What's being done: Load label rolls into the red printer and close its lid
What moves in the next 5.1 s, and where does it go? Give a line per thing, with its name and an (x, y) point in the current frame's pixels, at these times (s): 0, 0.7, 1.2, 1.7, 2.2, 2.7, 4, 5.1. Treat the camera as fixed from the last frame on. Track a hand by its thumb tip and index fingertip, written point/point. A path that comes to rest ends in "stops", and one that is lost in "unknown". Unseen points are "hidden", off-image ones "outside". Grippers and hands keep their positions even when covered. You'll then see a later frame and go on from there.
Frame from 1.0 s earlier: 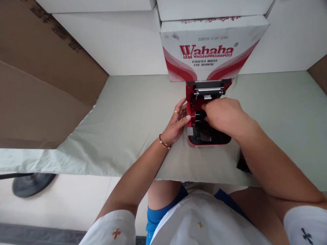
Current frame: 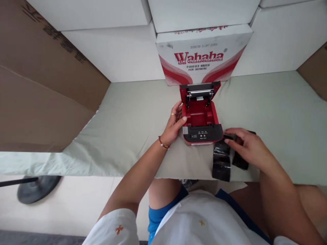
black label roll with white core: (225, 143) (219, 148) stops
black label roll with white core: (243, 155) (214, 126) (199, 111) (197, 116) hidden hidden hidden (213, 116)
left hand: (185, 117)/(182, 101) (173, 114)/(174, 107) (202, 149)/(208, 138) (205, 146)/(212, 140) (206, 140)/(211, 141) (190, 140)/(193, 118) (189, 129)/(181, 99) (187, 117)/(183, 100)

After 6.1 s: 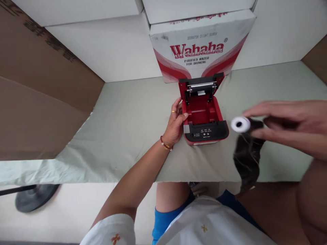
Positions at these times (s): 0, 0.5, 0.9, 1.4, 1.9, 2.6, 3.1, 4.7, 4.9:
black label roll with white core: (247, 129) (198, 111) (199, 114) (199, 114) hidden hidden hidden (247, 137) (232, 142)
left hand: (187, 113)/(183, 97) (188, 113)/(184, 97) (199, 142)/(202, 126) (203, 141)/(210, 139) (203, 143)/(208, 129) (187, 128)/(181, 109) (191, 128)/(179, 97) (186, 115)/(183, 101) (187, 114)/(184, 101)
right hand: (244, 127)/(232, 116) (204, 111)/(199, 110) (210, 97)/(207, 103) (221, 81)/(209, 81) (221, 124)/(209, 115) (220, 139)/(210, 130) (220, 146)/(213, 133) (247, 135)/(248, 136) (235, 137)/(232, 136)

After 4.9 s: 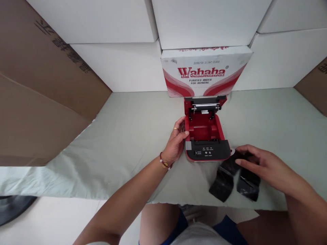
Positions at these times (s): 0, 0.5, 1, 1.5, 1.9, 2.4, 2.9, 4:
black label roll with white core: (234, 163) (227, 175) stops
black label roll with white core: (250, 178) (253, 160) (226, 144) (202, 129) (271, 154) stops
left hand: (189, 131)/(187, 117) (189, 131)/(187, 118) (189, 131)/(187, 118) (206, 164)/(211, 152) (206, 164)/(216, 157) (205, 162)/(219, 163) (208, 157)/(216, 162) (193, 152)/(186, 127)
right hand: (236, 158)/(233, 155) (258, 158)/(254, 153) unknown

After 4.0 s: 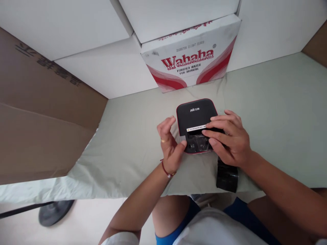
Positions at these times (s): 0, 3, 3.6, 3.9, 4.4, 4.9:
red and black label printer with hinged lid: (198, 125) (198, 118) (198, 118) (198, 116) (201, 117) (200, 122)
black label roll with white core: (227, 174) (232, 147) (212, 126) (197, 119) (193, 124) (193, 124)
left hand: (187, 144)/(175, 121) (179, 122)/(179, 127) (179, 141)/(177, 129) (203, 162)/(206, 149) (205, 153)/(209, 147) (205, 151)/(213, 150)
right hand: (212, 138)/(203, 135) (233, 143)/(231, 141) (215, 124)/(207, 118) (204, 118)/(199, 115) (203, 82)/(200, 93) (214, 117)/(201, 109)

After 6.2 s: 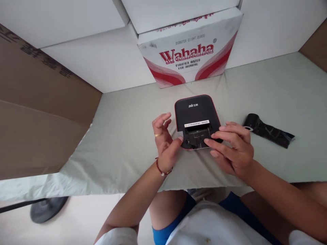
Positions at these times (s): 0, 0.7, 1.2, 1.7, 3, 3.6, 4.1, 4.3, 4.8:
red and black label printer with hinged lid: (197, 122) (198, 122) (196, 115) (195, 115) (196, 116) (197, 116) (197, 117) (195, 117) (196, 114)
black label roll with white core: hidden hidden (192, 121) (190, 120) (238, 142) (234, 174) stops
black label roll with white core: (258, 127) (258, 127) (258, 127) (258, 127) (258, 127) (256, 129) (222, 121) (204, 117) (196, 116)
left hand: (181, 137)/(168, 117) (183, 129)/(167, 106) (175, 123)/(172, 109) (179, 120)/(174, 109) (180, 118)/(177, 111) (180, 118)/(177, 111) (180, 117)/(177, 111) (176, 120)/(175, 114) (203, 150)/(206, 143)
right hand: (212, 150)/(201, 143) (209, 150)/(202, 147) (202, 116)/(198, 120) (196, 115)/(195, 116) (245, 133)/(234, 129) (257, 126)/(241, 123) unknown

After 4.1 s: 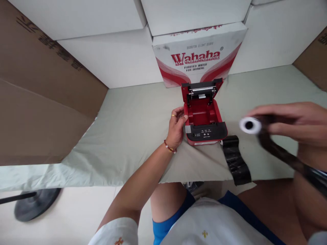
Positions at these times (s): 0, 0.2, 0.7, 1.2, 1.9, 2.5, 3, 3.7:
black label roll with white core: (225, 119) (210, 114) (202, 114) (199, 117) hidden hidden hidden hidden
left hand: (187, 114)/(184, 109) (184, 116)/(182, 110) (208, 144)/(211, 137) (206, 142)/(213, 137) (211, 141)/(219, 136) (211, 143)/(219, 135) (212, 142)/(219, 131) (202, 141)/(206, 125)

